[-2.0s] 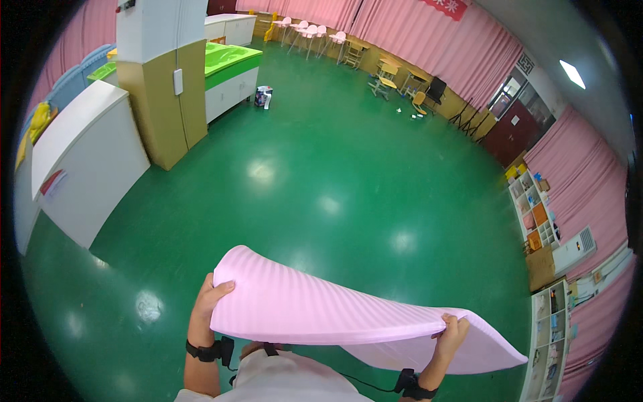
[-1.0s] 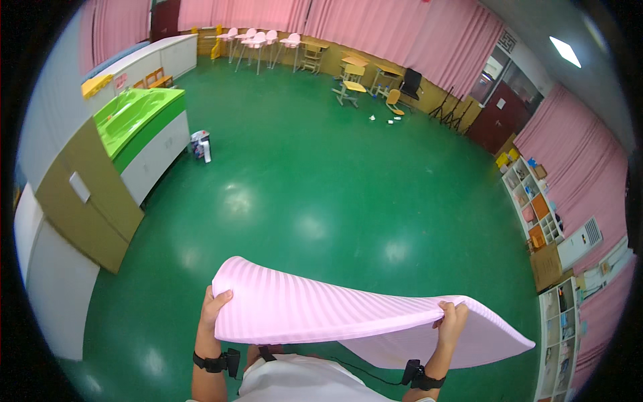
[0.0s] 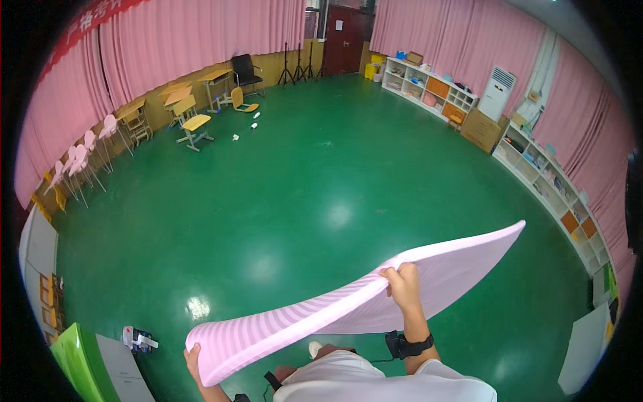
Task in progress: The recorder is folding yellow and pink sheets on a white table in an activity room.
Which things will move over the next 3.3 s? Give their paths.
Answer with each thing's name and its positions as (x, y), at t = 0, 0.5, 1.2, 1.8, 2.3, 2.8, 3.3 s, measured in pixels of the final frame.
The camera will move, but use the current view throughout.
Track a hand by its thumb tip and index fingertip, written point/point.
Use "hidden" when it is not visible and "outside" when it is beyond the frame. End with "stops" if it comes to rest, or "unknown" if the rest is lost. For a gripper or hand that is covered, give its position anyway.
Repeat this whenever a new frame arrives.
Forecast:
pink striped mattress pad: (347, 301) (183, 244) (104, 198) (70, 206) (51, 210) (37, 236) hidden
left hand: (193, 343)/(195, 338) (118, 285)/(120, 279) (74, 247)/(76, 246) (51, 245)/(53, 244) (37, 246)/(39, 245) unknown
right hand: (384, 268)/(385, 281) (241, 193)/(251, 198) (133, 154)/(137, 156) (86, 170)/(90, 170) (64, 180)/(66, 180) (51, 203)/(54, 206) (45, 205)/(44, 203)

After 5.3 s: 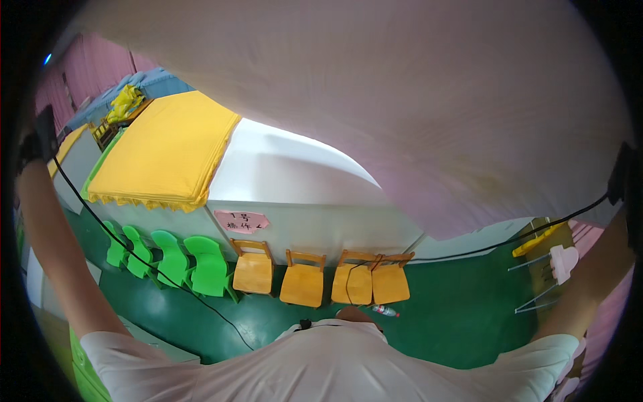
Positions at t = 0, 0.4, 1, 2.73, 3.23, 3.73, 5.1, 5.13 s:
pink striped mattress pad: hidden (315, 67) (340, 149) (323, 167) (321, 151) (321, 151) hidden hidden

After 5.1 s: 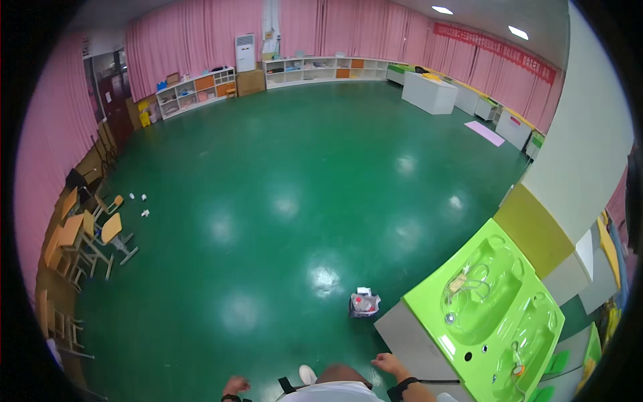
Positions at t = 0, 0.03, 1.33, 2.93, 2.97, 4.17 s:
left hand: (250, 381)/(250, 383) (250, 371)/(250, 373) (269, 186)/(270, 189) (279, 121)/(279, 123) (278, 122)/(278, 124) (266, 103)/(266, 105)
right hand: (377, 362)/(379, 361) (373, 356)/(377, 356) (349, 202)/(348, 206) (335, 134)/(335, 135) (334, 131)/(335, 132) (308, 107)/(308, 108)

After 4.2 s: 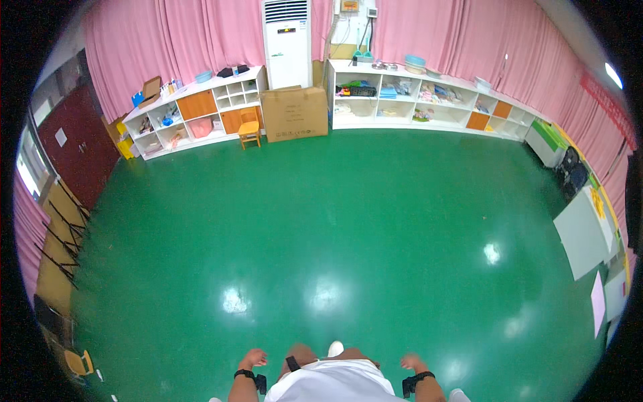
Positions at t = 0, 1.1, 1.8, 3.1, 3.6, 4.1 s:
left hand: (265, 352)/(268, 354) (256, 199)/(258, 201) (247, 160)/(247, 162) (311, 100)/(310, 102) (345, 107)/(344, 107) (376, 113)/(377, 113)
right hand: (402, 357)/(401, 360) (357, 228)/(356, 230) (322, 162)/(322, 165) (330, 124)/(327, 127) (346, 142)/(347, 144) (380, 153)/(380, 155)

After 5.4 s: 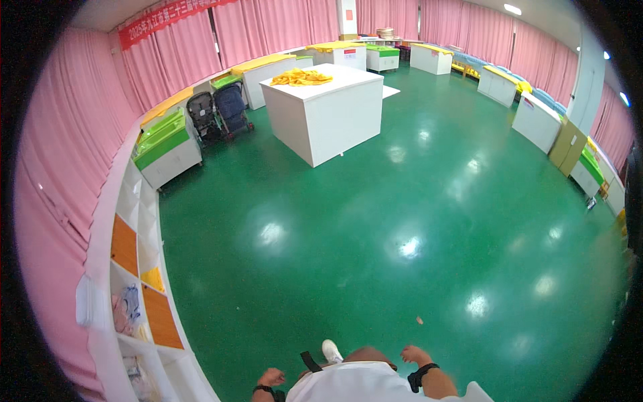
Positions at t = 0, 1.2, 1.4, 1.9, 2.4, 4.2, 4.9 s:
yellow ruffled sheet: (301, 77) (301, 77) (301, 77) (301, 77) (314, 74) (372, 73) (375, 74)
left hand: (284, 373)/(283, 375) (300, 196)/(300, 198) (305, 163)/(305, 165) (337, 107)/(337, 109) (324, 80)/(317, 86) (360, 83)/(359, 82) (370, 77)/(370, 79)
right hand: (404, 352)/(404, 354) (385, 201)/(384, 204) (382, 187)/(381, 189) (394, 142)/(394, 147) (392, 131)/(391, 134) (401, 84)/(401, 87) (384, 89)/(386, 93)

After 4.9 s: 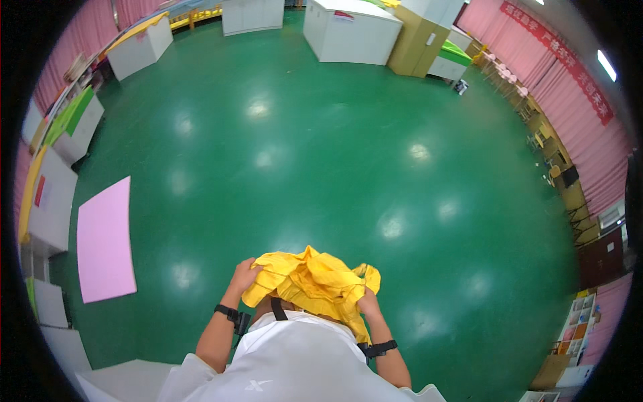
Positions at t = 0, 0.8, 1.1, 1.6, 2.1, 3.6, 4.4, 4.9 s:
yellow ruffled sheet: (313, 284) (401, 153) (437, 136) (459, 102) (472, 94) (504, 94) (501, 80) (499, 72)
left hand: (263, 265)/(259, 261) (408, 141)/(399, 137) (439, 131)/(438, 129) (454, 90)/(456, 88) (473, 84)/(474, 85) (475, 88)/(474, 90) (484, 76)/(483, 77) (482, 71)/(482, 72)
right hand: (354, 287)/(355, 284) (412, 151)/(414, 152) (441, 124)/(440, 127) (464, 112)/(466, 106) (476, 103)/(475, 104) (505, 95)/(504, 97) (503, 81)/(502, 82) (499, 73)/(499, 75)

